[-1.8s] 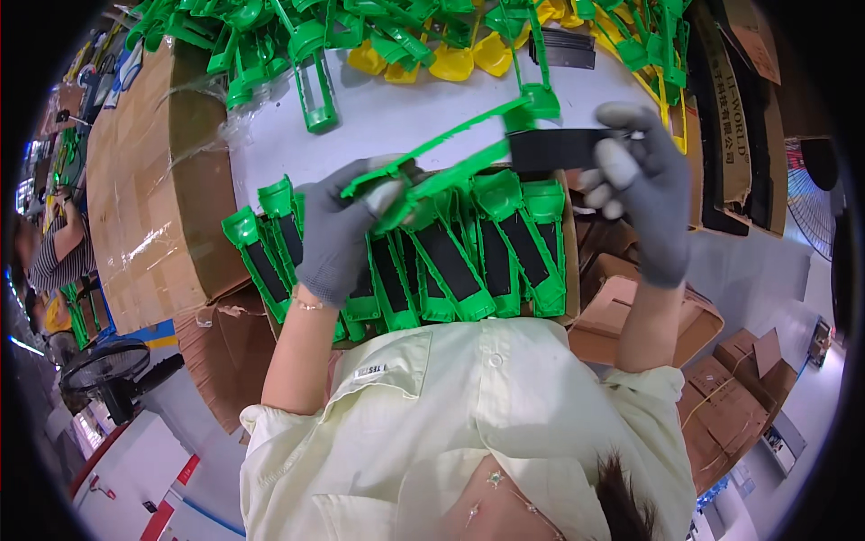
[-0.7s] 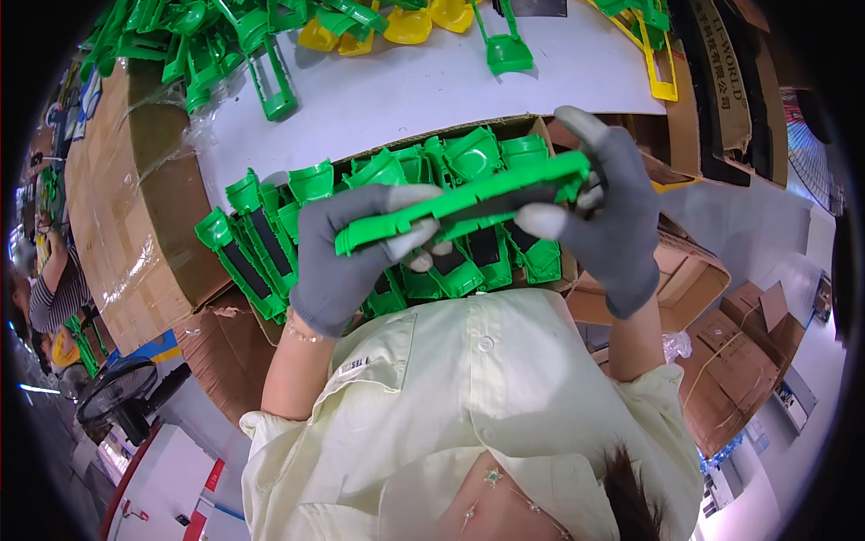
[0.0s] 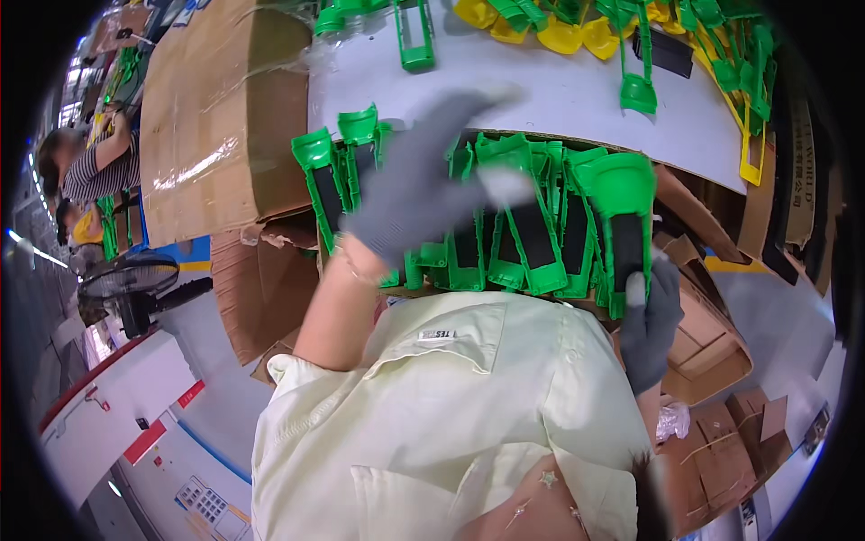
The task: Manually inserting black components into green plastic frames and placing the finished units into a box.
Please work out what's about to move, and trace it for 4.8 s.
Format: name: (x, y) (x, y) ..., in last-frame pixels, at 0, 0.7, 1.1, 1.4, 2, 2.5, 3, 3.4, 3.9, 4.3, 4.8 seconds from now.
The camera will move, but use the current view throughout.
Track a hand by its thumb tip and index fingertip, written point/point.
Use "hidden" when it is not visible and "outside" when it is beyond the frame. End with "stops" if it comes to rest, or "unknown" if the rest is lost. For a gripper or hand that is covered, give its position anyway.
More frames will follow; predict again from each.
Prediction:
green plastic frame: (626, 237) (592, 238) (581, 244) (581, 244) (581, 244) (578, 245) (602, 221) (622, 96) (265, 57) (135, 175) hidden
black rectangular insert: (627, 252) (591, 250) (576, 259) (576, 259) (576, 259) (570, 262) (590, 253) (614, 130) (232, 98) (128, 191) hidden
cardboard tray packed with green units: (466, 219) (466, 219) (466, 219) (466, 219) (466, 219) (452, 229) (432, 231) (426, 177) (275, 177) (194, 238) (169, 152)
left hand: (506, 170)/(500, 94) (356, 153)/(359, 126) (466, 200)/(448, 148) (367, 198)/(340, 163) (302, 259)/(290, 238) (352, 293)/(348, 259) (347, 327)/(356, 281) (312, 320)/(339, 258) (243, 312)/(253, 266) (230, 335)/(226, 304) (169, 213)/(177, 197)
right hand: (630, 279)/(631, 255) (600, 281)/(612, 230) (558, 293)/(581, 235) (567, 323)/(593, 247) (614, 264)/(619, 238) (642, 185)/(611, 165) (686, 119)/(646, 88) outside outside outside/(255, 8) (606, 58)/(562, 41)

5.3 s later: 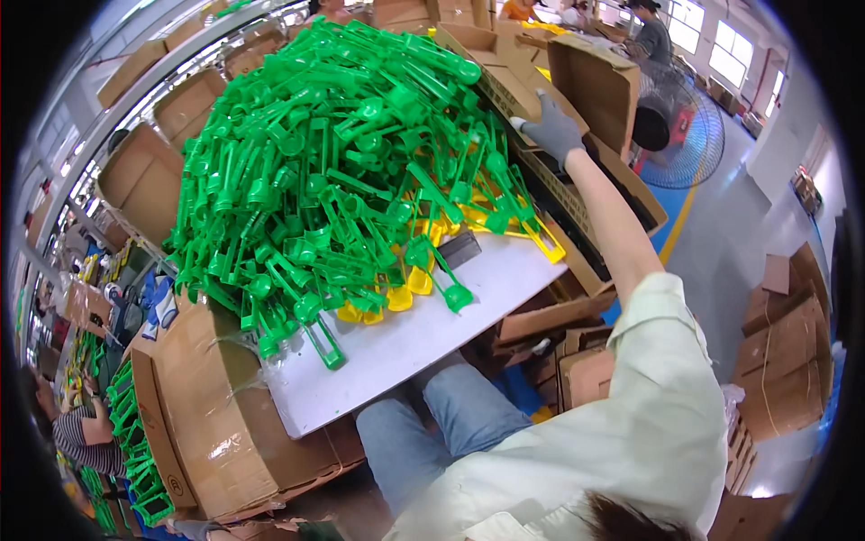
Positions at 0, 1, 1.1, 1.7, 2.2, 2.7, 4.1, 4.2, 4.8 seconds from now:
shallow brown cardboard tray: (507, 78) (410, 442) (435, 438) (439, 420) stops
bunch of green plastic frames: (345, 88) (345, 88) (345, 88) (345, 88) (348, 67) (318, 101) (318, 276) stops
left hand: (166, 513)/(164, 507) (218, 507)/(219, 469) (243, 482)/(272, 457) (254, 351)/(225, 331) (301, 96)/(293, 49) (259, 119)/(265, 79) (249, 375)/(248, 372) (249, 379)/(248, 376) (408, 359)/(397, 339)
right hand: (524, 113)/(541, 94) (622, 372)/(613, 341) (595, 394)/(591, 377) (520, 151)/(520, 124) (424, 64)/(429, 57) (360, 75)/(352, 58) (391, 284)/(376, 248) (423, 272)/(414, 246) (491, 261)/(492, 253)

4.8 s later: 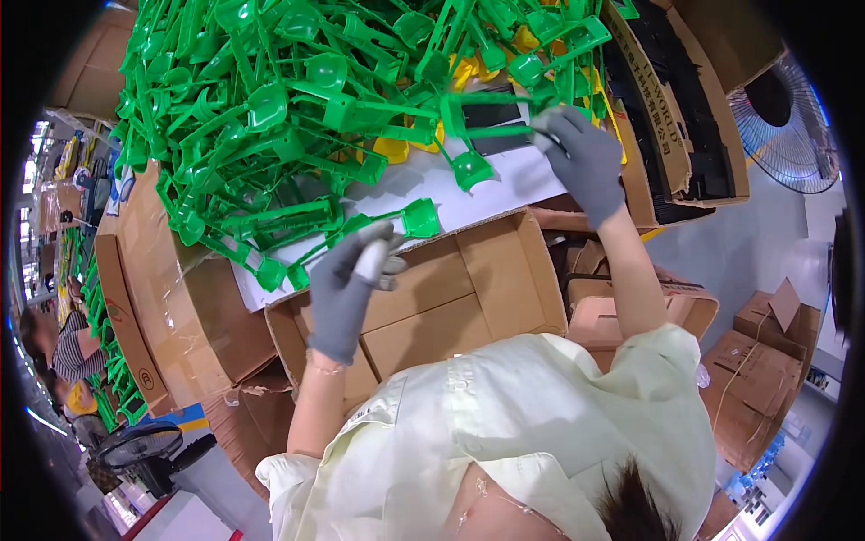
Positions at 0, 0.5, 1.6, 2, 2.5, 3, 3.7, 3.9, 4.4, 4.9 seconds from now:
green plastic frame: (497, 116) (448, 237) (432, 279) (429, 290) (435, 294) (468, 297) (505, 277) stops
black rectangular insert: hidden hidden (469, 264) (460, 281) (461, 287) (481, 297) (511, 281) stops
green plastic frame: (457, 146) (457, 146) (457, 146) (457, 146) (457, 146) (457, 146) (457, 146) (466, 164) (454, 245) (464, 255)
black rectangular insert: hidden (501, 140) (501, 140) (501, 140) (501, 140) (501, 140) (498, 151) (535, 152) (485, 244) (484, 251)
left hand: (385, 253)/(377, 218) (431, 301)/(429, 265) (416, 291)/(426, 275) (422, 299)/(432, 284) (427, 300)/(431, 285) (446, 290)/(450, 280) (457, 171)/(436, 164) (438, 182)/(424, 167) (422, 264)/(420, 237) (428, 269)/(437, 250)
right hand: (531, 137)/(535, 127) (470, 256)/(470, 247) (493, 252)/(488, 233) (481, 269)/(484, 259) (488, 274)/(501, 238) (513, 297)/(524, 282) (495, 151)/(493, 133) (529, 140)/(535, 125) (510, 235)/(501, 222) (504, 239)/(500, 231)

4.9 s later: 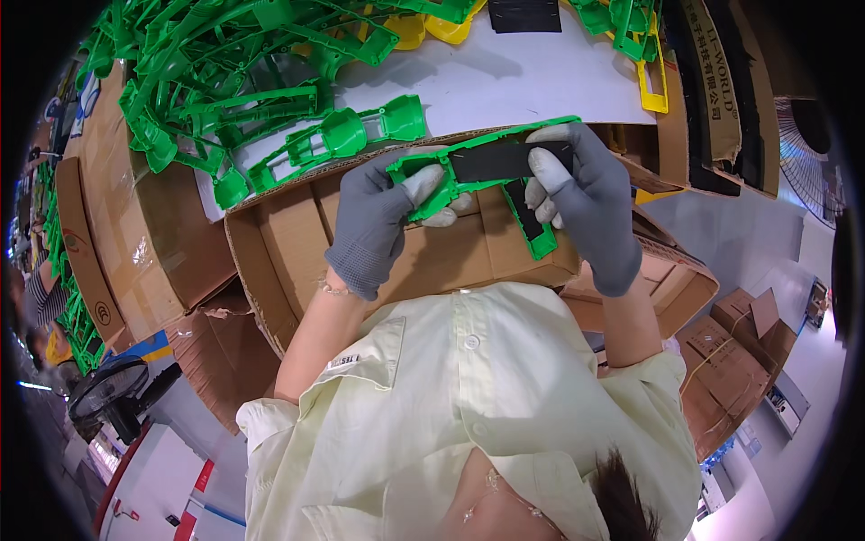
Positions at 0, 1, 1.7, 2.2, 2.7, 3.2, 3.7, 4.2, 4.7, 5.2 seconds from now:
green plastic frame: (480, 165) (480, 228) (518, 201) stops
black rectangular insert: (511, 162) (496, 230) (519, 202) stops
green plastic frame: (305, 151) (305, 151) (305, 151) (293, 155) (201, 164) (430, 205) (455, 206) (443, 231) (441, 244) (443, 218)
black rectangular insert: hidden hidden hidden (515, 71) (515, 71) (565, 90) (477, 200) (465, 231) (454, 246) (450, 230)
left hand: (432, 175)/(445, 155) (457, 221)/(460, 213) (429, 184)/(426, 161) (333, 143)/(348, 101) (173, 196)/(163, 168) (387, 207)/(394, 187) (417, 210)/(429, 188) (423, 237)/(427, 217) (409, 237)/(412, 229) (412, 167)/(397, 151)
right hand: (535, 154)/(529, 145) (515, 244)/(525, 234) (508, 69)/(503, 28) (539, 78)/(533, 43) (540, 86)/(543, 61) (575, 107)/(563, 86) (509, 189)/(506, 177) (507, 202)/(523, 178) (489, 252)/(500, 229) (502, 85)/(495, 61)

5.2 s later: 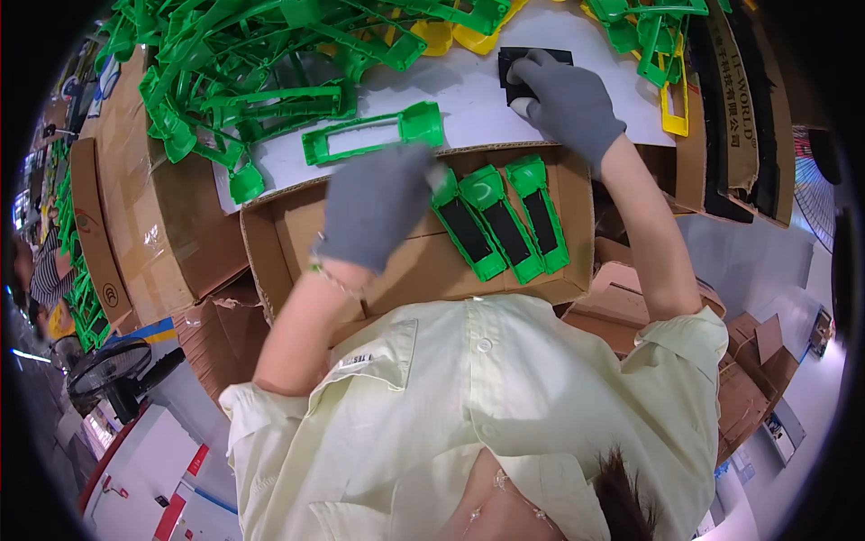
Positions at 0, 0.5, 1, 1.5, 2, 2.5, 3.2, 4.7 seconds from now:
green plastic frame: (373, 135) (351, 101) (455, 207) (465, 216) (451, 261) (403, 247) (424, 239) (424, 239)
black rectangular insert: (537, 92) (576, 112) (484, 211) (489, 222) (462, 264) (410, 250) (423, 248) (423, 248)
green plastic frame: hidden hidden hidden hidden hidden hidden (154, 119) (443, 201)
black rectangular insert: hidden hidden hidden hidden hidden hidden (534, 66) (472, 199)
left hand: (430, 175)/(416, 158) (354, 104)/(364, 54) (407, 216)/(419, 188) (432, 226)/(438, 200) (424, 262)/(429, 245) (384, 238)/(385, 226) (131, 101)/(114, 110) (403, 212)/(416, 185)
right hand: (524, 97)/(519, 71) (596, 111)/(599, 95) (522, 205)/(517, 182) (521, 209)/(520, 190) (495, 258)/(502, 239) (496, 208)/(502, 183) (532, 81)/(537, 65) (500, 189)/(495, 175)

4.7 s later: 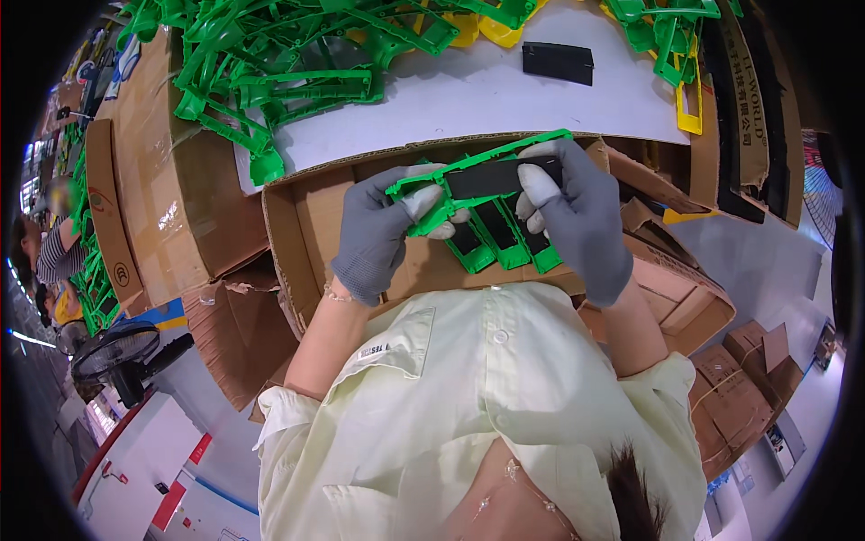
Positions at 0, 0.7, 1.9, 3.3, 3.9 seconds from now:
green plastic frame: (473, 180) (457, 222) (404, 225) stops
black rectangular insert: (503, 177) (474, 223) (408, 231) stops
green plastic frame: hidden hidden (227, 123) (416, 169) (459, 186)
black rectangular insert: hidden hidden (559, 59) (476, 184) (488, 181)
left hand: (432, 191)/(445, 167) (426, 223)/(427, 207) (212, 126)/(201, 135) (354, 203)/(358, 170) (415, 195)/(426, 171)
right hand: (527, 172)/(522, 160) (496, 222)/(507, 208) (581, 81)/(592, 73) (512, 177)/(506, 175) (520, 176)/(524, 162)

